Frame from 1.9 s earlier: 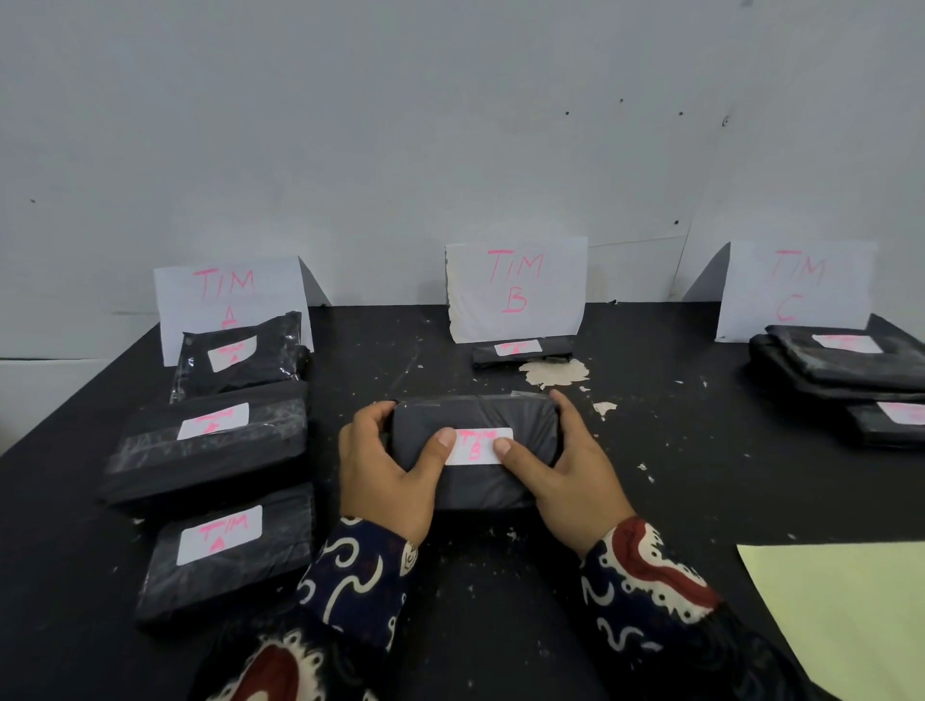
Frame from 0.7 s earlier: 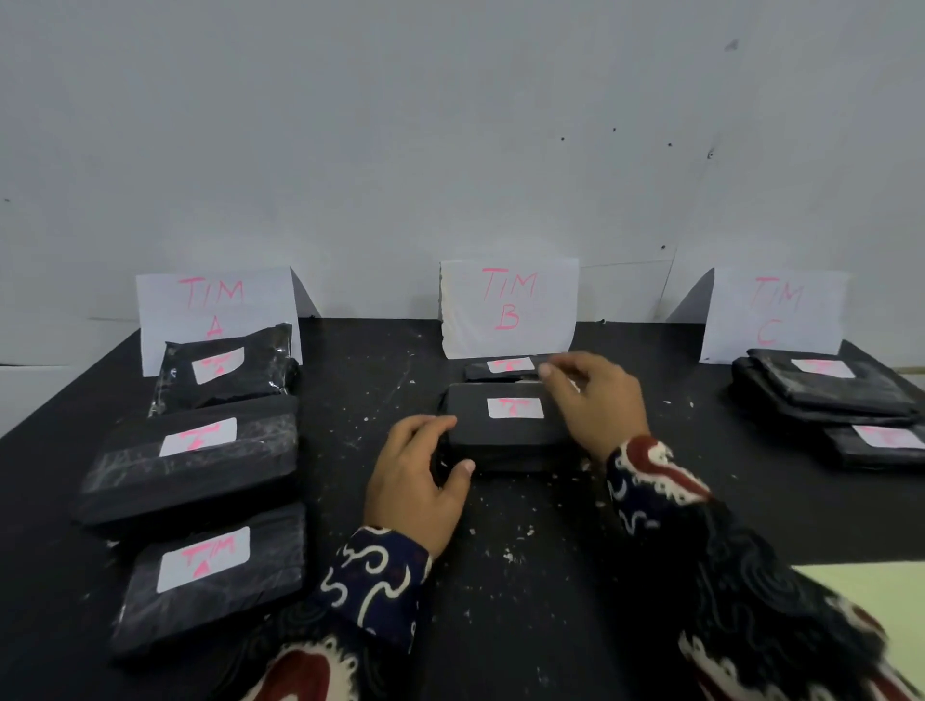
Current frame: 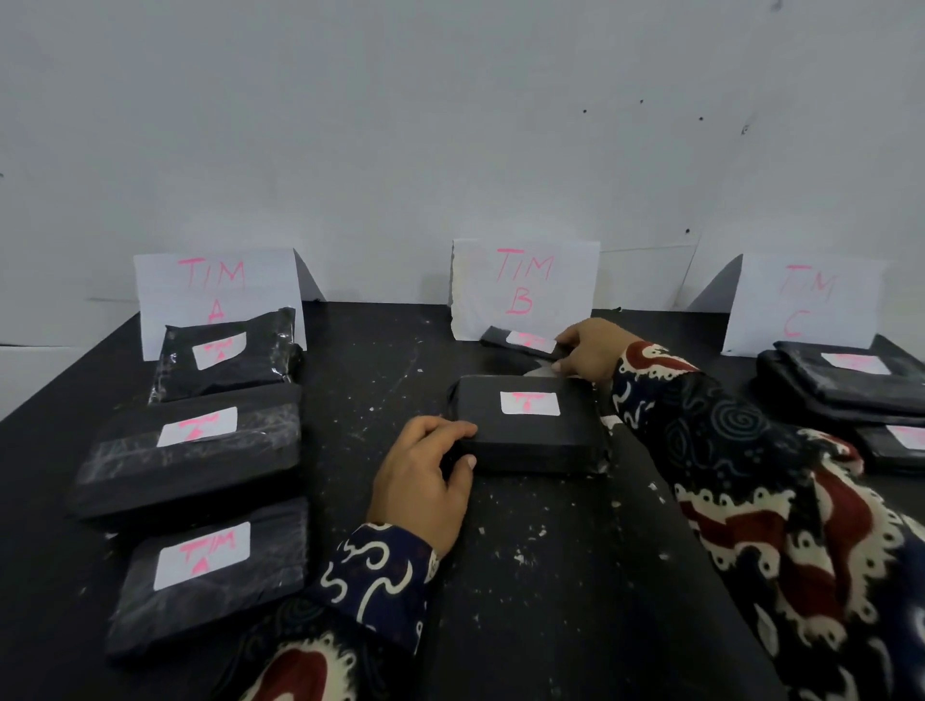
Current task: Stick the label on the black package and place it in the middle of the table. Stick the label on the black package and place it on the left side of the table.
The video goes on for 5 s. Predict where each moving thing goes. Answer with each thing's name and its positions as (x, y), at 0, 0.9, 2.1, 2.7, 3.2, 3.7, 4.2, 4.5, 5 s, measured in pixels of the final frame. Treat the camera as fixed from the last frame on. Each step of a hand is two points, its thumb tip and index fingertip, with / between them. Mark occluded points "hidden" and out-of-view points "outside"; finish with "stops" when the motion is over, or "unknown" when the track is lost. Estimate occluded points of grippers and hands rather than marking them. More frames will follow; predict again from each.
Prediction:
thick matte black package with label: (528, 423) (519, 413) (524, 380) stops
small thin black package with label: (528, 344) (529, 390) (527, 353) stops
flat black package labeled TIM A: (210, 574) (210, 574) (213, 565) (357, 565) (478, 459) (472, 473) (487, 473) (451, 484) (176, 468)
large black package with clear tape band: (191, 454) (191, 454) (191, 454) (191, 454) (191, 454) (191, 454) (191, 454) (191, 454) (241, 457)
left hand: (470, 455)/(475, 425) (458, 458)/(442, 434) (194, 535)/(198, 514) (343, 551)/(296, 520) (464, 454)/(431, 414) (433, 450)/(425, 427) (479, 494)/(414, 398) (446, 541)/(455, 475) (207, 521)/(181, 456)
right hand: (553, 366)/(559, 355) (531, 435)/(523, 370) (389, 517)/(385, 504) (392, 517)/(400, 483) (491, 459)/(520, 416) (487, 478)/(518, 411) (517, 446)/(522, 423) (485, 457)/(467, 458) (316, 487)/(309, 432)

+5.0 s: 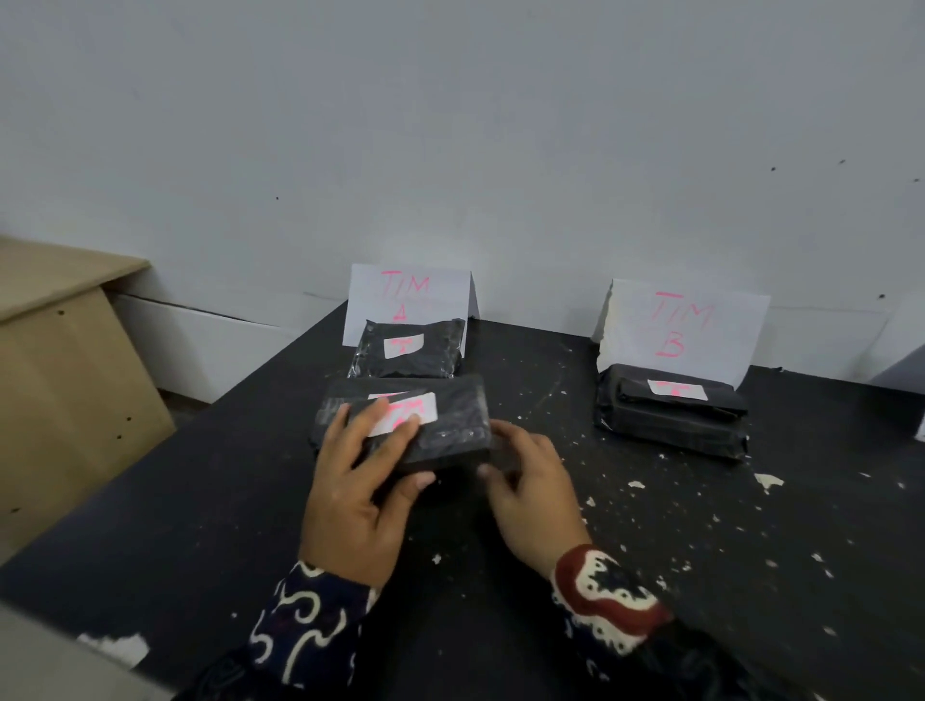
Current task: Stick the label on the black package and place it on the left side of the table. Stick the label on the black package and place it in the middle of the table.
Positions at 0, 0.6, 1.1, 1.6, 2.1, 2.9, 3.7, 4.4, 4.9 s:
flat black package labeled TIM A: (406, 423) (354, 384) (377, 395) (375, 391) (372, 390) hidden (367, 402) stops
large black package with clear tape band: (429, 431) (472, 444) (508, 474) (470, 466) (470, 466) (470, 466) (505, 472) (661, 480) (655, 484)
shiny black pouch with crinkled edges: (408, 350) (408, 350) (408, 350) (408, 350) (408, 338) (364, 373) (374, 371) stops
left hand: (422, 468)/(410, 415) (363, 424)/(345, 381) (362, 424)/(372, 389) (385, 422)/(353, 370) (379, 421)/(334, 350) (390, 421)/(384, 364) (423, 421)/(417, 449) (643, 480)/(568, 409) (606, 476)/(557, 416)
right hand: (483, 469)/(484, 422) (542, 485)/(526, 450) (587, 516)/(566, 475) (466, 360)/(471, 349) (436, 340)/(440, 349) (402, 363)/(425, 383) (570, 449)/(593, 432) (672, 459)/(694, 469) (694, 463)/(699, 472)

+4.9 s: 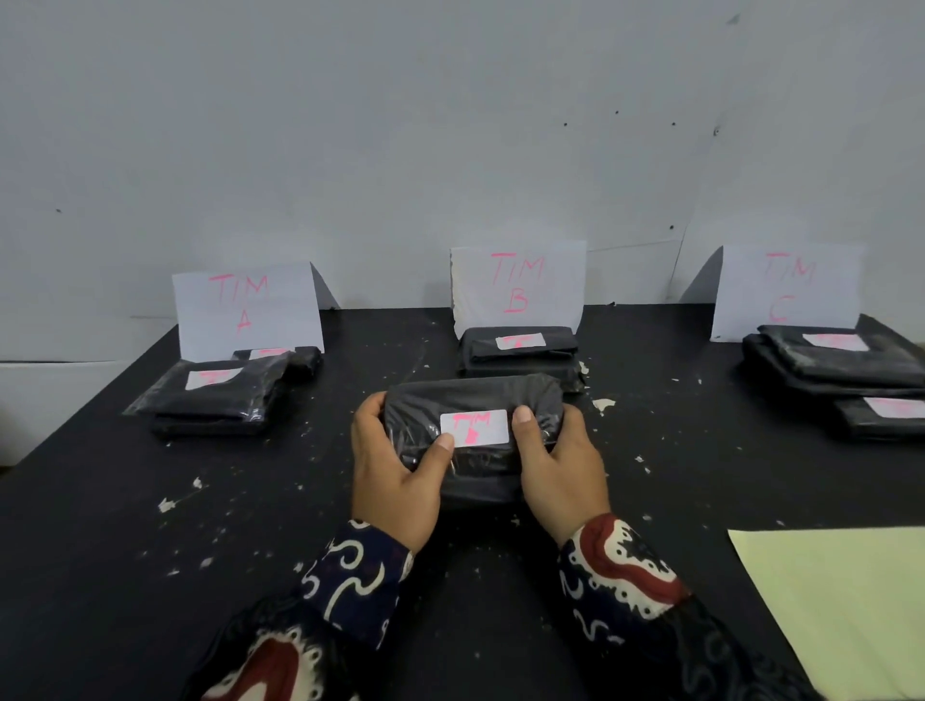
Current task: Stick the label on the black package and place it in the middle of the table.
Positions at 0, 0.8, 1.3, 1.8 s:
large black package with clear tape band: (474, 437) (556, 404) (541, 407) (534, 402)
left hand: (449, 439)/(394, 393) (457, 449)/(434, 405) (462, 476)/(444, 438) (462, 478)/(447, 443)
right hand: (520, 407)/(531, 413) (597, 397)/(629, 390) (579, 390)/(611, 396) (532, 437)/(561, 402)

